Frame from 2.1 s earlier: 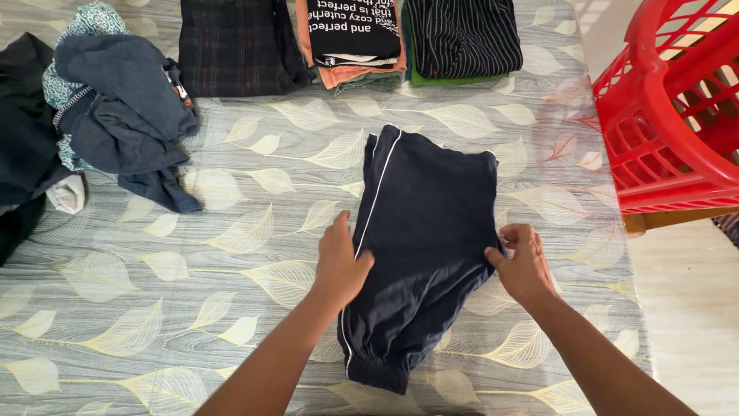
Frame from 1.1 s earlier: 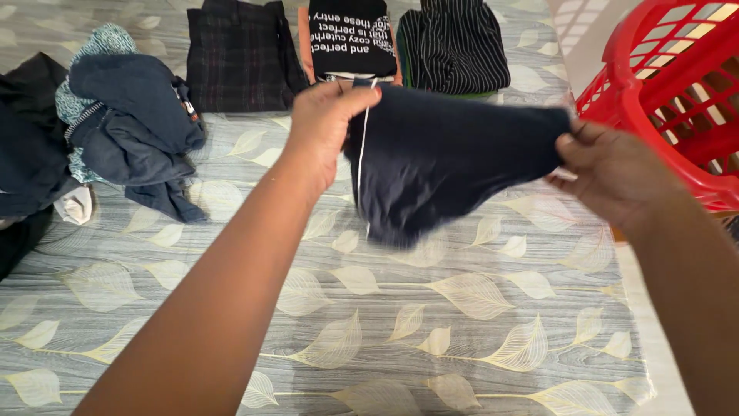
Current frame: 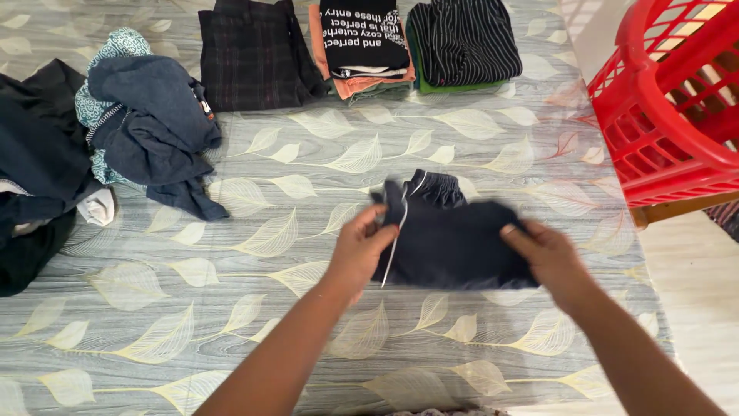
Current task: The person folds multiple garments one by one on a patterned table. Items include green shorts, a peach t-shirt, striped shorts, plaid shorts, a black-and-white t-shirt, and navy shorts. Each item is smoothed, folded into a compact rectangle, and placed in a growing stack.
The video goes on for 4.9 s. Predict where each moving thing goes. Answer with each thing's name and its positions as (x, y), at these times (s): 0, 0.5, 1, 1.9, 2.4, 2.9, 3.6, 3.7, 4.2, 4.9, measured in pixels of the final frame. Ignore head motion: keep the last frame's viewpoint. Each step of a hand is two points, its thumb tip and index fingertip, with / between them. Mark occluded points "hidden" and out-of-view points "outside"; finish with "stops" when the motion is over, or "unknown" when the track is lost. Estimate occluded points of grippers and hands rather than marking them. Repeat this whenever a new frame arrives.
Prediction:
navy shorts with white piping: (453, 240) (433, 228) (441, 252) outside (257, 28) (252, 39) stops
slate blue-gray shorts: (155, 129) (155, 129) (155, 129) (155, 129) (155, 129) (155, 129) (155, 129) (155, 129) (162, 110) (219, 178)
left hand: (396, 231)/(398, 213) (395, 246)/(369, 222) (397, 259)/(395, 247) outside (216, 54)/(194, 4) (250, 23)/outside (264, 31)/outside (256, 32)/outside (159, 92)/(149, 74) (295, 205)/(301, 182)
right hand: (506, 229)/(497, 231) (471, 237)/(496, 229) (474, 258)/(466, 248) outside (305, 38)/(312, 7) (270, 25)/outside (273, 36)/(280, 3) (271, 36)/(279, 4) (263, 88)/(262, 52) (314, 204)/(294, 175)

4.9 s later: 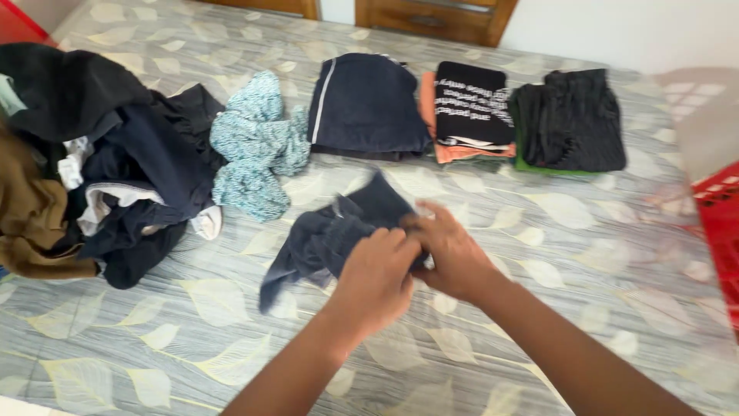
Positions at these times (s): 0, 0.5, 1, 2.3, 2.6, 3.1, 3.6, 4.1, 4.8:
slate blue-gray shorts: (341, 237) (400, 296) (448, 339) (550, 290) (488, 340) (483, 332) (488, 328) (533, 313) (595, 255)
left hand: (404, 275)/(417, 255) (426, 333)/(446, 272) (491, 346)/(508, 324) (468, 321)/(497, 327) outside (407, 335)/(377, 326) (402, 327)/(408, 294) (429, 271)/(427, 248) (457, 244)/(489, 227)
right hand: (415, 271)/(401, 240) (496, 369)/(504, 351) (545, 414)/(532, 379) (699, 378)/(672, 362) outside (514, 334)/(526, 306) (507, 319)/(522, 276) (568, 301)/(586, 292) (716, 336)/(707, 307)

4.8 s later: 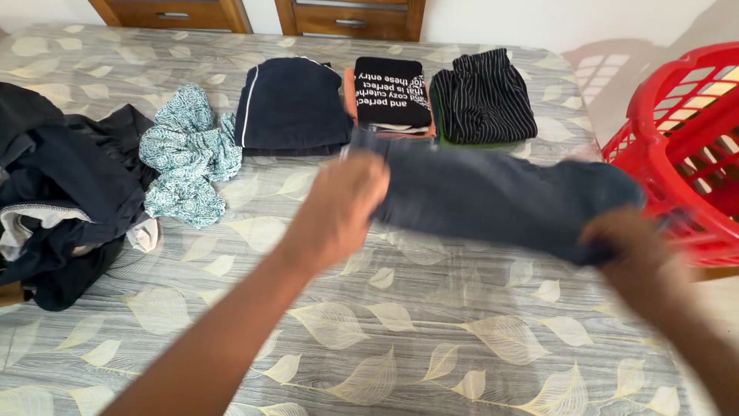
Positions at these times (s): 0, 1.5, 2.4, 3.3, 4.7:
slate blue-gray shorts: (491, 202) (445, 300) (456, 292) (482, 292) (495, 308)
left hand: (365, 206)/(384, 184) (333, 310)/(313, 281) (337, 330)/(357, 297) (547, 306)/(538, 253) (435, 318)/(423, 319)
right hand: (602, 259)/(590, 234) (534, 285)/(546, 263) (406, 322)/(418, 275) (523, 318)/(524, 305) (472, 330)/(517, 301)

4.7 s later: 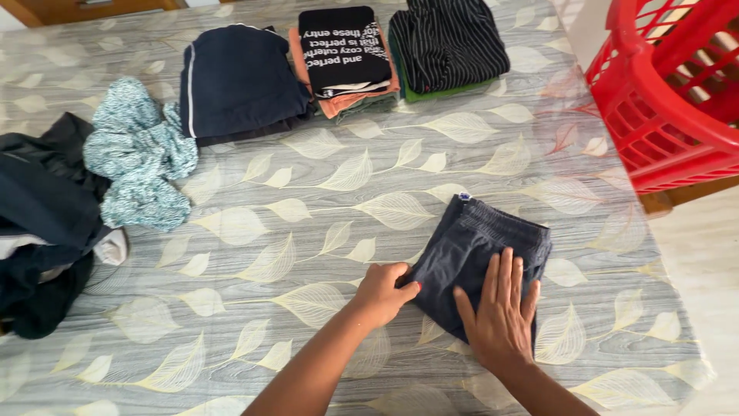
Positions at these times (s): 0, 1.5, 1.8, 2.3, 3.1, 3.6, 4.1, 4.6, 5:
slate blue-gray shorts: (479, 268) (424, 300) (346, 255) (206, 42) (240, 64) stops
teal and white patterned garment: (139, 156) (139, 156) (139, 156) (139, 156) (139, 156) (139, 156) (139, 156) (156, 134) (179, 149)
left hand: (419, 287)/(408, 290) (330, 285)/(371, 269) (271, 266)/(289, 225) (121, 30)/(152, 24) (224, 89)/(208, 54) (224, 89)/(207, 58) (254, 75)/(231, 48) (195, 151)/(164, 120) (197, 165)/(190, 161)
right hand: (459, 293)/(501, 257) (479, 269)/(454, 254) (433, 250)/(399, 209) (273, 35)/(274, 41) (259, 72)/(274, 58) (270, 65)/(287, 28) (246, 67)/(259, 40) (259, 99)/(268, 72) (267, 181)/(258, 144)

